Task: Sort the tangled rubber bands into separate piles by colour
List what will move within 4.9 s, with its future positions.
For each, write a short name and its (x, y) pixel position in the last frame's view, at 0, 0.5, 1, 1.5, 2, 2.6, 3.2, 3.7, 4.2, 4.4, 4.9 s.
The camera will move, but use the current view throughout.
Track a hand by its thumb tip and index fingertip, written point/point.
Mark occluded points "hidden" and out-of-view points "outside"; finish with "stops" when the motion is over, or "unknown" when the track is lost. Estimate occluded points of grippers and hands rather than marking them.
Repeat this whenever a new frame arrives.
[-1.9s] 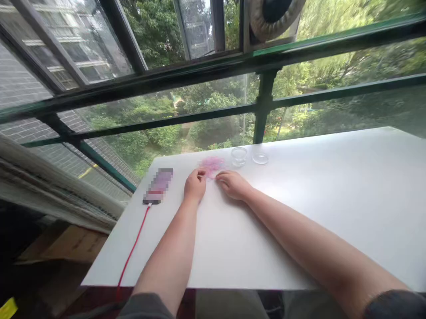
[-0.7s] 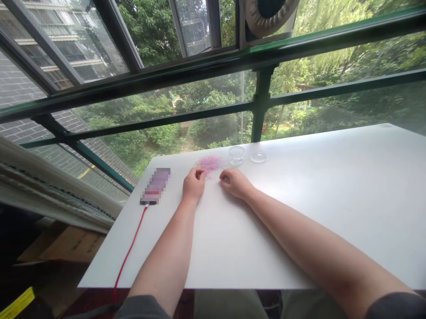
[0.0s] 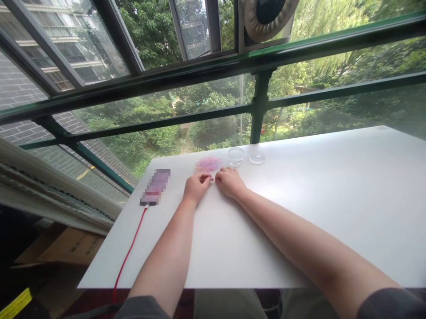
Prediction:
left hand: (210, 179)/(211, 177) (203, 183)/(209, 181) (197, 180)/(201, 176) (198, 183)/(199, 177) (199, 181)/(200, 181) (197, 180)/(198, 179) (208, 188)/(211, 187) (211, 192)/(213, 191) (202, 180)/(200, 175) (201, 179)/(201, 178) (202, 178)/(202, 178)
right hand: (217, 179)/(217, 182) (219, 184)/(215, 182) (222, 186)/(221, 187) (225, 182)/(223, 183) (226, 182)/(223, 181) (226, 182)/(224, 183) (225, 182)/(223, 183) (225, 182)/(223, 184) (229, 178)/(224, 179) (227, 179)/(224, 179) (209, 174)/(207, 174)

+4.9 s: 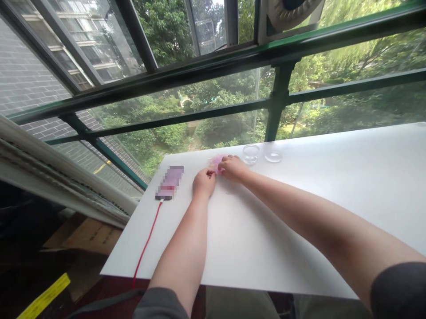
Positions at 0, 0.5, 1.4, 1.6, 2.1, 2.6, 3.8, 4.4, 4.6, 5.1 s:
mauve rubber bands: (229, 192) (229, 192) (229, 192) (229, 192) hidden hidden (274, 179) (296, 179) stops
left hand: (215, 174)/(215, 174) (217, 175)/(217, 171) (214, 174)/(215, 172) (213, 175)/(213, 169) (229, 192)/(228, 190) (242, 190)/(240, 192) (270, 178)/(271, 180) (283, 170)/(289, 170) (258, 160)/(258, 160) (214, 176)/(214, 175)
right hand: (222, 171)/(219, 171) (224, 168)/(223, 170) (247, 184)/(244, 185) (246, 185)/(244, 185) (256, 177)/(254, 180) (297, 171)/(294, 174) (305, 171)/(304, 173) (323, 162)/(312, 162) (323, 162)/(313, 162) (277, 207)/(272, 205)

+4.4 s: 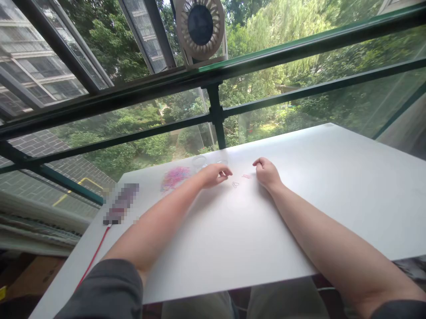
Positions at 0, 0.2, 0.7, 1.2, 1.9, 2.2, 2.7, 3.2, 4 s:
left hand: (226, 178)/(232, 177) (201, 172)/(203, 172) (169, 191)/(171, 189) (172, 193)/(174, 189) (176, 193)/(179, 189) (177, 192)/(179, 189) (177, 191)/(179, 189) (178, 188)/(175, 183) (174, 186)/(177, 184)
right hand: (259, 166)/(252, 166) (258, 166)/(253, 166) (218, 214)/(215, 213) (175, 211)/(181, 189) (190, 205)/(197, 187) (195, 185)/(195, 174) (189, 177)/(189, 177) (182, 177)/(181, 176) (181, 181)/(182, 180)

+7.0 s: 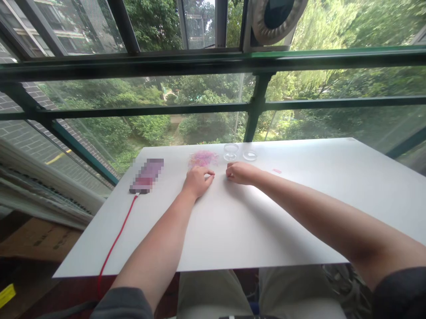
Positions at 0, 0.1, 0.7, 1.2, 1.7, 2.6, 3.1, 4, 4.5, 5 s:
teal rubber bands: (208, 176) (208, 176) (206, 176) (237, 180) (241, 179) (246, 176) stops
left hand: (212, 177)/(214, 176) (212, 177)/(214, 176) (211, 176)/(213, 175) (230, 187)/(225, 175) (241, 181)/(240, 177) (239, 158)/(236, 164) (228, 56)/(230, 69) (219, 176)/(220, 179) (192, 171)/(192, 170) (191, 179)/(195, 172)
right hand: (230, 178)/(228, 180) (232, 178)/(231, 181) (240, 178)/(245, 182) (276, 178)/(274, 176) (261, 174)/(263, 177) (266, 168)/(263, 175) (279, 165)/(272, 170) (273, 170)/(273, 173) (284, 166)/(282, 172) (284, 168)/(282, 172)

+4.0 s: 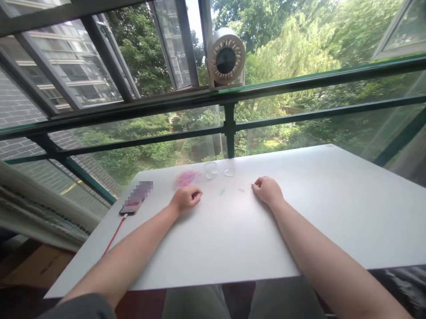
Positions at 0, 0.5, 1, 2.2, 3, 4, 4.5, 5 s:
pink rubber bands: hidden hidden hidden (184, 201) (184, 200) (194, 201) (193, 200) (248, 180)
left hand: (200, 196)/(202, 198) (176, 192)/(178, 191) (177, 200)/(181, 192) (181, 202)/(183, 199) (181, 205)/(177, 196) (193, 202)/(195, 201) (193, 199)/(194, 201) (245, 179)/(245, 180)
right hand: (253, 185)/(255, 187) (262, 181)/(262, 187) (261, 183)/(261, 187) (260, 183)/(261, 187) (261, 184)/(261, 187) (263, 182)/(262, 184) (269, 177)/(266, 180) (276, 172)/(272, 175)

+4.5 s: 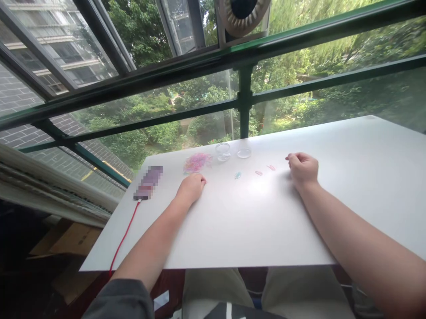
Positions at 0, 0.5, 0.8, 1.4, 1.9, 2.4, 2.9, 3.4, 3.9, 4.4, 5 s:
pink rubber bands: (205, 183) (267, 160) (276, 167) stops
left hand: (205, 182)/(205, 183) (262, 159)/(261, 160) (272, 167)/(272, 169) (244, 147)/(246, 149) (197, 168)/(200, 168) (204, 177)/(205, 176) (200, 175)/(199, 172) (196, 175)/(195, 169) (191, 173)/(192, 169) (196, 172)/(198, 170) (191, 169)/(193, 167)
right hand: (290, 156)/(285, 160) (299, 150)/(293, 154) (298, 149)/(292, 154) (279, 159)/(279, 157) (272, 164)/(273, 167) (277, 164)/(280, 167) (233, 211)/(237, 215) (221, 209)/(229, 211) (224, 207)/(229, 210) stops

